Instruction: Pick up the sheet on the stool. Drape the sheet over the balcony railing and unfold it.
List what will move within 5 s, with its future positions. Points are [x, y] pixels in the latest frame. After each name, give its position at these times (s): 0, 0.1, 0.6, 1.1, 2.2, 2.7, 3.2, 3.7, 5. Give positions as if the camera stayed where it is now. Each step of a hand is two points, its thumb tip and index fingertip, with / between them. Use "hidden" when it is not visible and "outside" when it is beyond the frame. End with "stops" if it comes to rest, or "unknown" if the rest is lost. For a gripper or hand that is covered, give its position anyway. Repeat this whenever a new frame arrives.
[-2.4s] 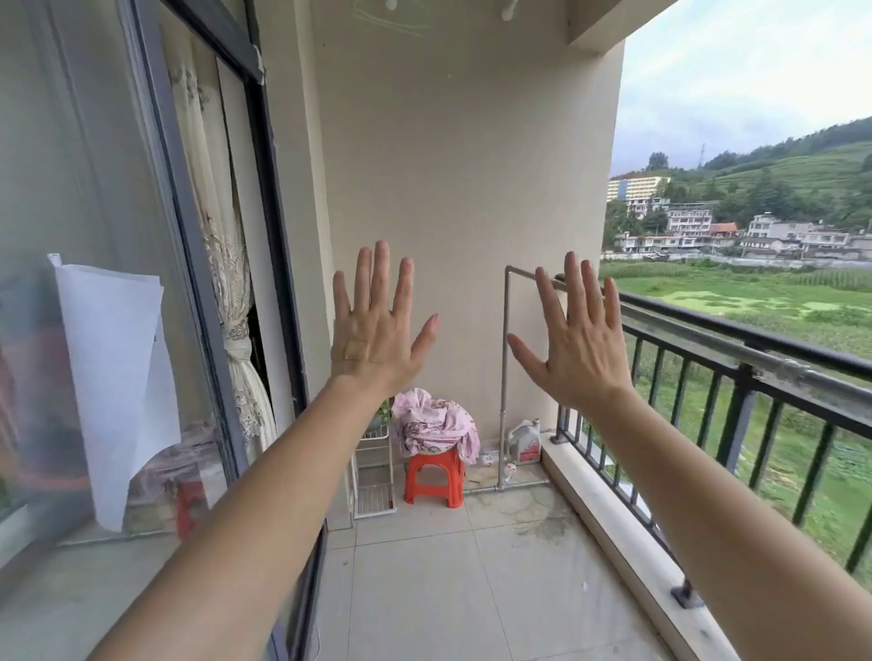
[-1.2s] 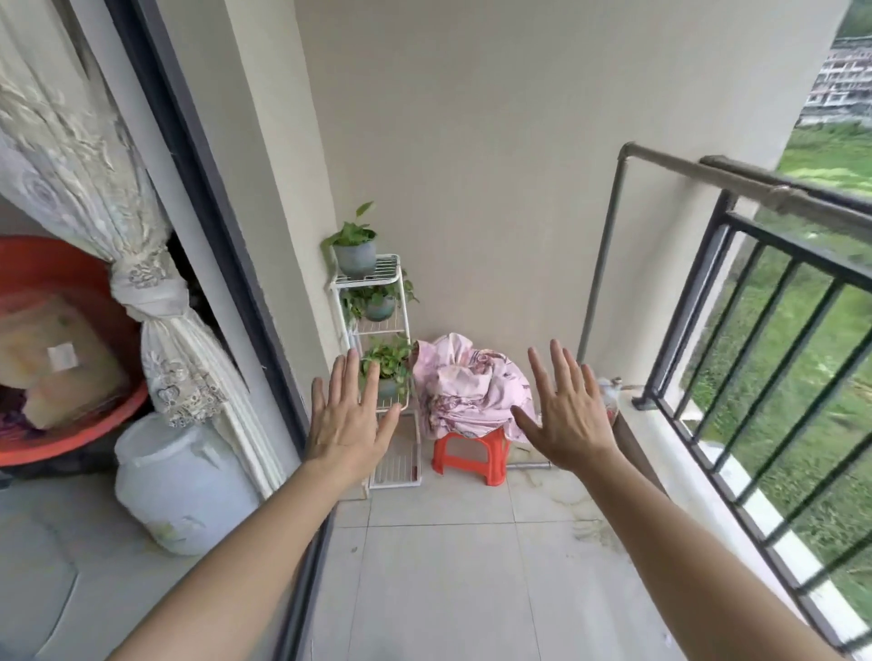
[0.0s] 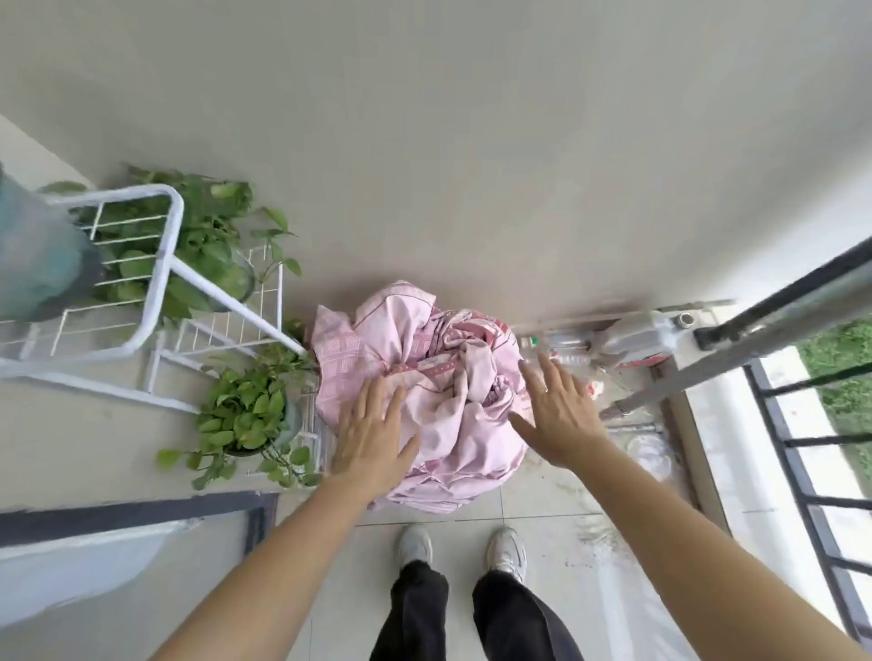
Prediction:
pink floral bed sheet: [425, 395] [425, 395] [418, 377] [411, 371] [523, 209] [452, 227] [429, 215] [529, 231] hidden
left hand: [420, 433]/[401, 384] [426, 453]/[410, 408] [399, 467]/[411, 434] [370, 348]/[380, 306] [505, 282]/[433, 69] unknown
right hand: [507, 408]/[524, 357] [492, 431]/[501, 382] [480, 473]/[475, 424] [426, 420]/[473, 346] unknown

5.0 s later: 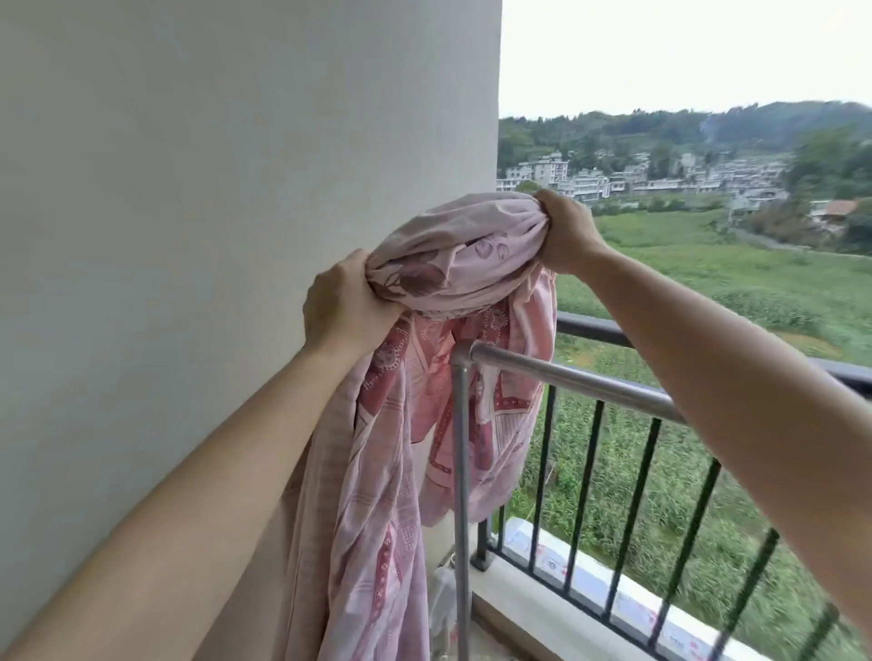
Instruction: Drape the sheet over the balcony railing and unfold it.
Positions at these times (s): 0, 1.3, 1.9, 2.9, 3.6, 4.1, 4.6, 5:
pink floral bed sheet: [416, 395] outside outside outside outside outside outside outside
left hand: [405, 289]/[381, 285] outside outside outside outside outside outside outside
right hand: [536, 228]/[529, 219] outside outside unknown

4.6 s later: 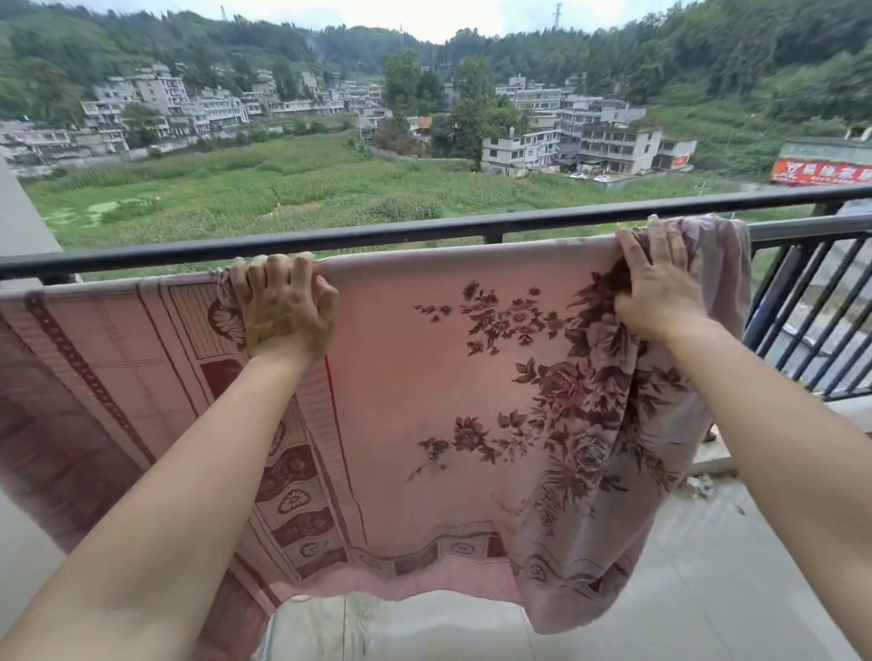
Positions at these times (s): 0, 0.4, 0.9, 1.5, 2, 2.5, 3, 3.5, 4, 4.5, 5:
pink floral bed sheet: [402, 416] [464, 418] [597, 400] [708, 328] [695, 328] [807, 326] outside outside outside outside outside
left hand: [315, 281]/[300, 271] [378, 287]/[343, 253] [688, 294]/[670, 253] [726, 137]/[713, 153] [687, 199]/[674, 209] outside outside outside outside outside outside
right hand: [626, 301]/[623, 227] [662, 290]/[699, 225] [768, 314]/[742, 327] [860, 139]/[835, 180] [859, 167]/[867, 188] outside/[857, 196] outside outside outside outside outside

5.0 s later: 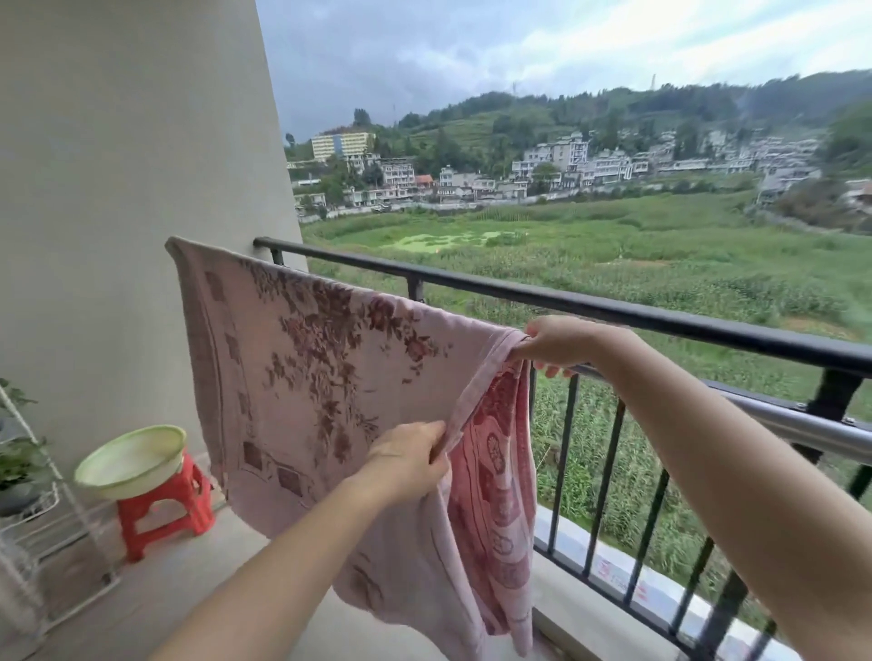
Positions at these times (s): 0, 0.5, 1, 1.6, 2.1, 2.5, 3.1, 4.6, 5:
pink floral bed sheet: [361, 416] [376, 437] [368, 433] [359, 429] [378, 450] [400, 417] [356, 378] [307, 358] [306, 353]
left hand: [444, 451]/[433, 454] [406, 335]/[415, 355] [376, 324]/[383, 306] [465, 458]/[470, 447] [419, 343]/[421, 354] [401, 269]/[406, 268] [290, 242]/[300, 255] [296, 287]/[299, 284] [299, 206]/[294, 229]
right hand: [509, 354]/[524, 357] [496, 335]/[498, 325] [497, 365]/[520, 339] [543, 335]/[550, 333] [500, 368]/[513, 359] [536, 275]/[538, 284] [409, 216]/[407, 215] [348, 275]/[353, 274] [391, 282]/[395, 272]

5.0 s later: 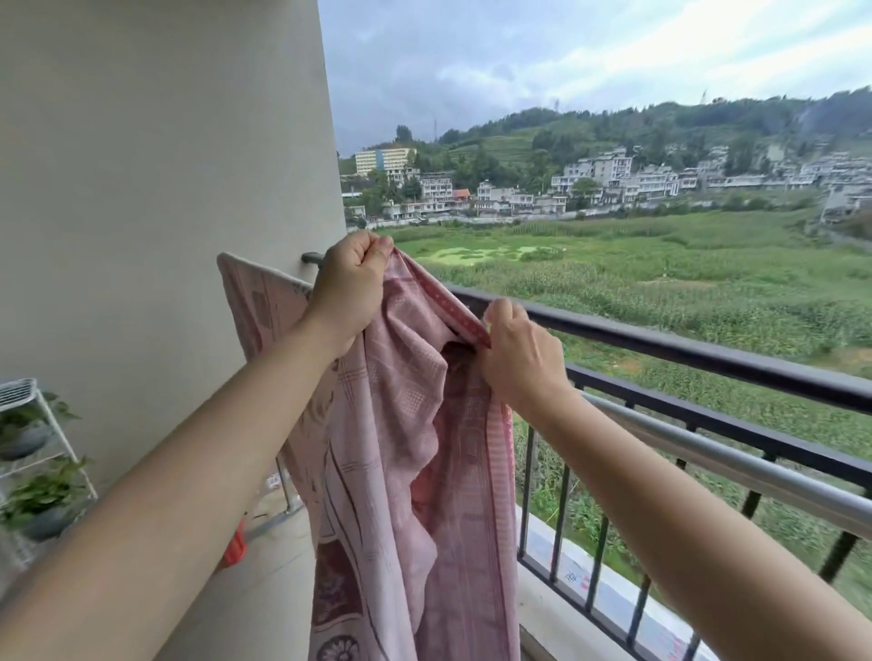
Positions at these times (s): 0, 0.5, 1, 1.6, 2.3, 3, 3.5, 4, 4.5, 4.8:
pink floral bed sheet: [381, 436] [397, 444] [391, 446] [378, 439] [383, 409] [457, 444] outside outside outside hidden
left hand: [386, 238]/[378, 270] [451, 344]/[391, 308] [363, 320]/[371, 326] [399, 266]/[384, 287] [429, 260]/[423, 290] [636, 321]/[607, 370] outside unknown
right hand: [490, 336]/[497, 323] [511, 278]/[506, 294] [485, 307]/[482, 297] [525, 258]/[516, 256] [535, 235]/[531, 234] [866, 441]/outside unknown

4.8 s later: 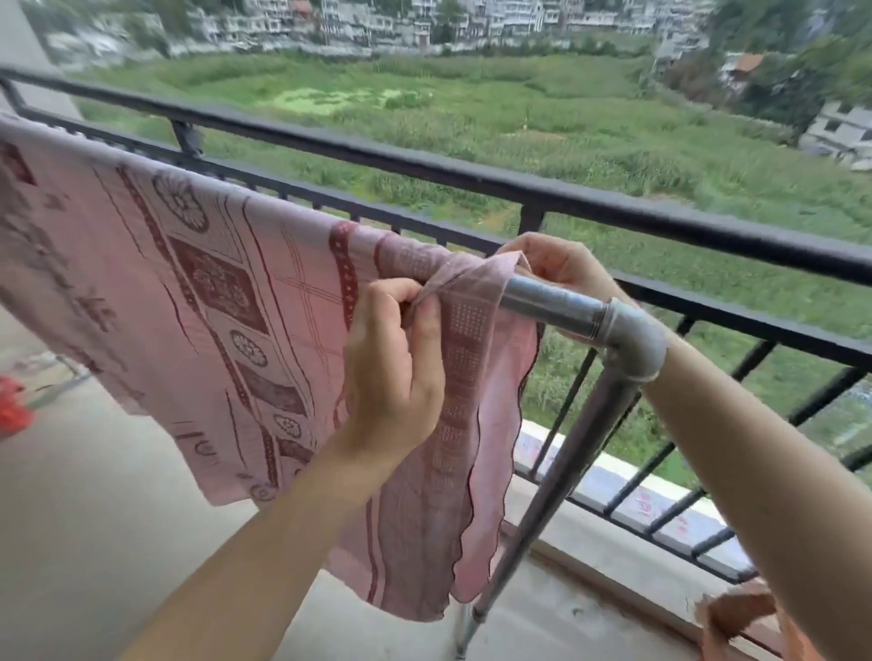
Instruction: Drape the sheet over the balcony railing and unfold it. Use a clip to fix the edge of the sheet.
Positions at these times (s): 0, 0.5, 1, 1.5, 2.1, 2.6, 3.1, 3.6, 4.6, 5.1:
pink floral bed sheet: [259, 334] [330, 401] [384, 496] [384, 470] [380, 484] [402, 470] [360, 410] [369, 409] [403, 441] [569, 630]
left hand: [425, 294]/[424, 293] [454, 380]/[464, 399] [459, 389]/[448, 359] [622, 431]/[609, 414] [582, 458]/[569, 446] [665, 402]/[652, 391] [572, 486]/[549, 496] [626, 509]/[611, 541] [655, 534]/[651, 539] outside
right hand: [489, 273]/[490, 277] [555, 292]/[542, 302] [582, 278]/[586, 218] [655, 328]/[634, 326] [661, 364]/[636, 347] [680, 345]/[655, 332] [591, 431]/[596, 416] [606, 467]/[620, 481] [688, 585]/[687, 597] outside

